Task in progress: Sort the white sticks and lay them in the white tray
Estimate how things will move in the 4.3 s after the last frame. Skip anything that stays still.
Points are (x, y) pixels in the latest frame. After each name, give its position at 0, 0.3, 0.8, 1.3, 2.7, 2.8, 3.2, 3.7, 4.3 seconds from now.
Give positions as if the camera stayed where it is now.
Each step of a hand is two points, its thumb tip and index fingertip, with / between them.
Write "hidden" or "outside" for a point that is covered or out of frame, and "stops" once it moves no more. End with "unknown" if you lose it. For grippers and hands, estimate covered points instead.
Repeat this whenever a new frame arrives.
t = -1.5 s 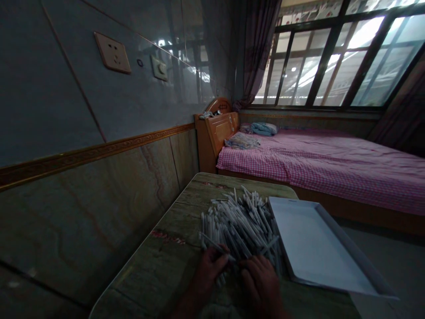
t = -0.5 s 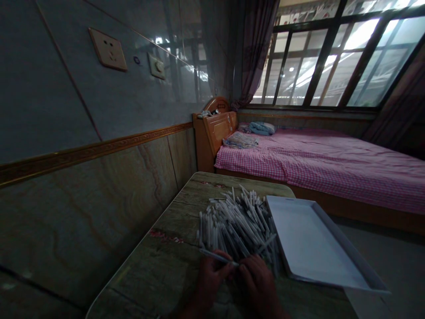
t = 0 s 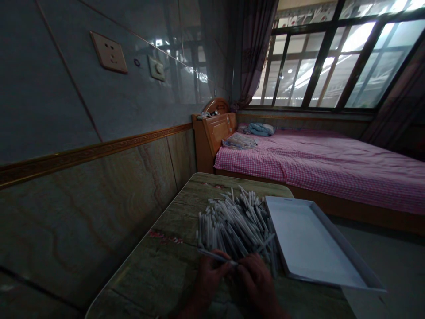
white stick: (218, 258) (218, 258) (217, 258) (217, 257) (172, 234) (174, 236) (195, 247) hidden hidden
left hand: (234, 263)/(229, 262) (235, 264)/(229, 262) (234, 263)/(229, 262) (232, 262)/(228, 260) (181, 238)/(180, 239) (178, 243)/(177, 240) (191, 244)/(191, 235) (202, 237)/(203, 230) (208, 230)/(209, 228)
right hand: (240, 265)/(237, 271) (240, 264)/(236, 270) (239, 264)/(237, 272) (240, 263)/(236, 268) (246, 256)/(250, 267) (246, 255)/(251, 266) (246, 257)/(249, 265) (244, 256)/(248, 265) (243, 255)/(245, 264)

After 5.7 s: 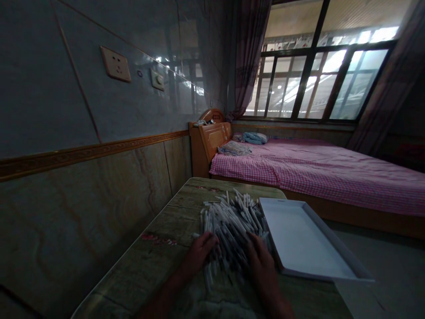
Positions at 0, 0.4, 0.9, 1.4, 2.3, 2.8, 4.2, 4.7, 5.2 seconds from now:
white stick: hidden (214, 239) (215, 243) (212, 239) (181, 227) hidden hidden hidden hidden
left hand: (218, 236)/(218, 244) (226, 246)/(222, 244) (229, 251)/(224, 248) (220, 239)/(216, 240) (185, 233)/(183, 229) (196, 234)/(194, 227) unknown
right hand: (250, 243)/(248, 235) (244, 252)/(239, 254) (237, 255)/(234, 266) (241, 252)/(238, 249) (247, 248)/(249, 258) (245, 247)/(247, 257) (241, 250)/(241, 256) stops

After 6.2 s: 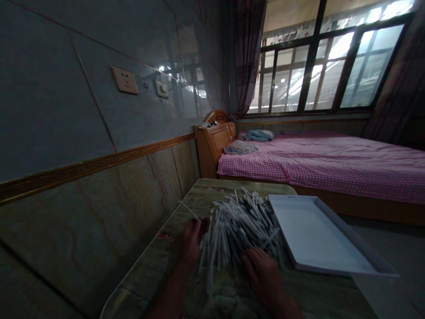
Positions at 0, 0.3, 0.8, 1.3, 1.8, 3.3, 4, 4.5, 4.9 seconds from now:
white stick: (191, 212) (227, 234) (227, 239) (227, 240) (226, 240) (226, 240) (223, 239) (210, 231) (211, 225)
left hand: (202, 219)/(203, 222) (238, 249)/(236, 244) (236, 244)/(234, 242) (236, 243)/(233, 243) (237, 242)/(233, 241) (236, 241)/(232, 242) (232, 238)/(228, 240) (218, 228)/(219, 234) (214, 232)/(212, 226)
right hand: (244, 256)/(241, 262) (246, 256)/(238, 259) (244, 250)/(248, 267) (246, 254)/(241, 256) (248, 250)/(243, 253) (248, 249)/(245, 248) (253, 250)/(249, 247) (249, 249)/(250, 254) (249, 248)/(252, 255)

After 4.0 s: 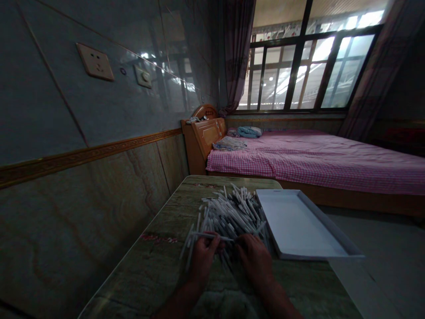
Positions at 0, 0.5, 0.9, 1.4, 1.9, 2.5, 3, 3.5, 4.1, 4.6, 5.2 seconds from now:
white stick: (212, 236) (197, 228) (200, 223) hidden hidden hidden hidden hidden hidden hidden hidden
pile of white sticks: (232, 221) (232, 221) (232, 221) (229, 221) (226, 218) (223, 216) (226, 218) stops
left hand: (220, 234)/(216, 236) (206, 226)/(208, 231) (202, 229)/(200, 223) (223, 256)/(213, 229) (236, 283)/(228, 239) (201, 234)/(200, 217) (201, 227)/(200, 217) (193, 223)/(197, 217) (187, 224)/(191, 217) (189, 227)/(191, 219) (204, 240)/(212, 233)
right hand: (241, 245)/(237, 242) (237, 243)/(238, 249) (237, 242)/(240, 249) (250, 239)/(247, 227) (238, 243)/(240, 228) (221, 241)/(225, 226) (230, 251)/(233, 236) (240, 243)/(238, 235) (245, 244)/(244, 235) (239, 247)/(240, 231) (246, 243)/(245, 233)

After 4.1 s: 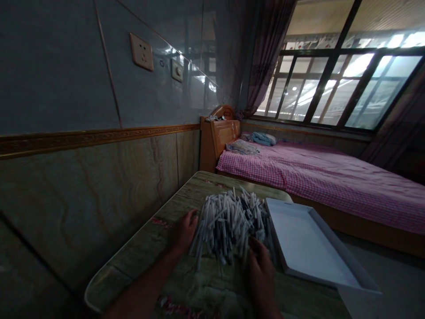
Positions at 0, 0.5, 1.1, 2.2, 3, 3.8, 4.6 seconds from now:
white stick: hidden hidden hidden hidden (203, 224) (183, 209) (186, 212)
left hand: (195, 217)/(199, 211) (197, 220)/(199, 213) (211, 236)/(219, 231) (188, 215)/(189, 208) (206, 227)/(208, 231) (189, 208)/(191, 214) (196, 215)/(195, 217)
right hand: (250, 249)/(249, 240) (243, 251)/(246, 235) (251, 249)/(251, 239) (253, 247)/(251, 244) (222, 259)/(218, 249) (234, 267)/(229, 266) (228, 277)/(223, 276)

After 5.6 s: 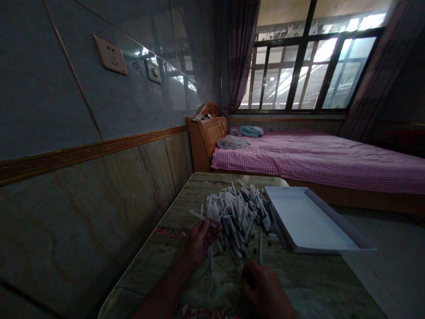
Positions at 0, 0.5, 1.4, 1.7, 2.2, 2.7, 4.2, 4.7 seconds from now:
white stick: (204, 219) (208, 221) (215, 230) (216, 231) (217, 231) (221, 235) (222, 236) (224, 239)
left hand: (212, 219)/(211, 222) (218, 224)/(217, 226) (225, 233)/(221, 231) (227, 234)/(224, 231) (228, 233)/(224, 231) (234, 237)/(230, 235) (237, 239)/(233, 239) (238, 241)/(235, 243)
right hand: (250, 284)/(244, 286) (251, 280)/(243, 283) (254, 235)/(252, 238) (257, 253)/(253, 254) (254, 249)/(250, 249) (244, 245)/(243, 245) (245, 246)/(243, 249) (248, 249)/(241, 253)

